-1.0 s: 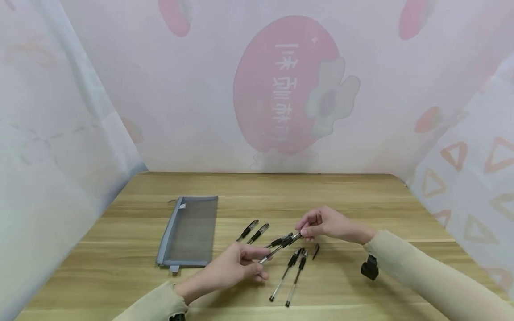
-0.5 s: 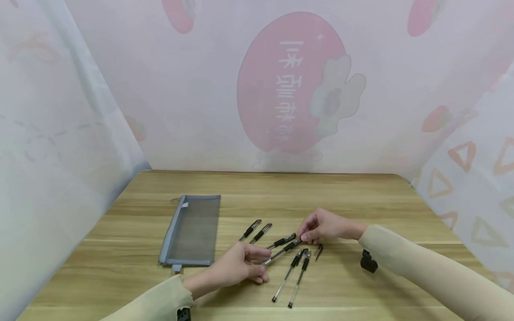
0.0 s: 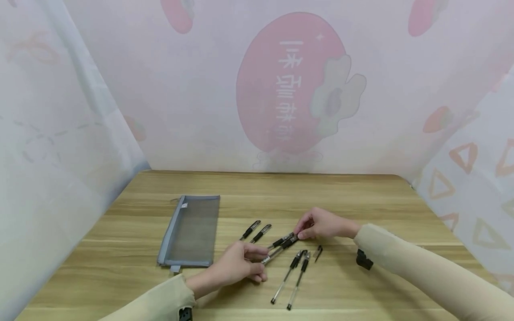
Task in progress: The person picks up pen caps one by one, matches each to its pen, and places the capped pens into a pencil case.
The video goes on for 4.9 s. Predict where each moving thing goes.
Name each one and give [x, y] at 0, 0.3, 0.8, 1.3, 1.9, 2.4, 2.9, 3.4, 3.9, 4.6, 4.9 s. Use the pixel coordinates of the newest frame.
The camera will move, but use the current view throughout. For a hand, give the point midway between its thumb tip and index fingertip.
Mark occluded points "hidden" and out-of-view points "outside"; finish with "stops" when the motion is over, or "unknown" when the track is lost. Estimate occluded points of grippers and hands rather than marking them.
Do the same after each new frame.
clear gel pen with black grip: [278, 251] [277, 249] [276, 248] [288, 248] stops
clear gel pen with black grip: [285, 277] [285, 277] [285, 277] [285, 277] [285, 277] [285, 277] [283, 272] [281, 272] [282, 270] [278, 266] [275, 264]
left hand: [261, 259] [260, 258] [259, 258] [263, 257] [284, 265] [287, 265] [279, 266] [275, 265] [273, 264] [273, 260] [267, 257]
right hand: [290, 235] [287, 234] [287, 233] [295, 221] [309, 233] [307, 237] stops

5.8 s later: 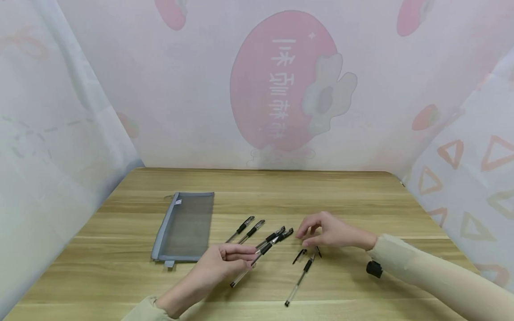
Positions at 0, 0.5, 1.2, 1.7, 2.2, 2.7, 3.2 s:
clear gel pen with black grip: [255, 261] [254, 261] [253, 261] [253, 261] [253, 261] [249, 256] [252, 247]
clear pen cap with black clip: [300, 255] [299, 255] [299, 254] [298, 251] [297, 235] [296, 232] [302, 231]
left hand: [246, 255] [246, 256] [245, 257] [245, 257] [245, 256] [242, 251] [246, 245]
right hand: [294, 241] [293, 244] [293, 254] [292, 252] [293, 236] [294, 230] [300, 229]

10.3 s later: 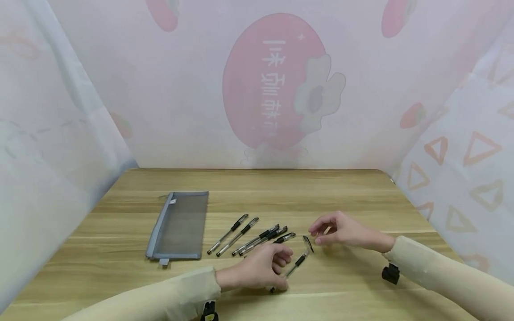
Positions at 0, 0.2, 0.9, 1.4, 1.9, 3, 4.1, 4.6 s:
clear gel pen with black grip: [292, 270] [289, 271] [282, 258] [280, 256] [281, 247] [253, 251] stops
clear pen cap with black clip: [308, 243] [308, 243] [308, 243] [308, 243] [308, 243] [308, 243] [305, 243] [300, 222]
left hand: [284, 268] [281, 266] [267, 258] [266, 256] [268, 252] [244, 254] stops
right hand: [305, 236] [305, 235] [305, 234] [305, 233] [304, 231] [299, 239] [300, 240] [295, 220]

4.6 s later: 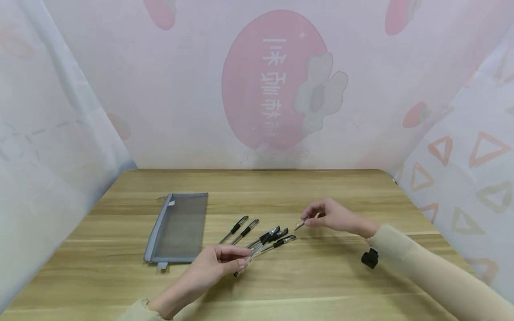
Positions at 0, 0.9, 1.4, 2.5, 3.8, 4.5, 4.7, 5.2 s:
clear gel pen with black grip: [254, 253] [266, 250] [267, 251] [267, 254] [271, 250] [269, 250] [271, 249] [275, 249]
clear pen cap with black clip: [301, 224] [304, 227] [300, 230] [296, 237] [293, 239] [291, 240] [292, 240] [297, 239]
left hand: [244, 257] [253, 255] [254, 255] [254, 258] [253, 259] [251, 257] [253, 255] [256, 256]
right hand: [296, 222] [301, 225] [299, 227] [295, 231] [291, 235] [289, 238] [291, 237] [296, 236]

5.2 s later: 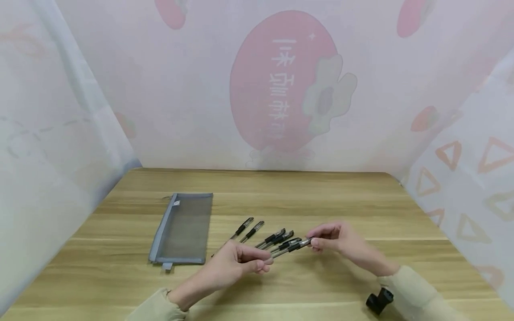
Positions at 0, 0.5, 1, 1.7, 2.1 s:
clear gel pen with black grip: [282, 251] [287, 253] [287, 252] [290, 251] [293, 253]
left hand: [263, 259] [266, 261] [267, 261] [269, 262] [275, 266]

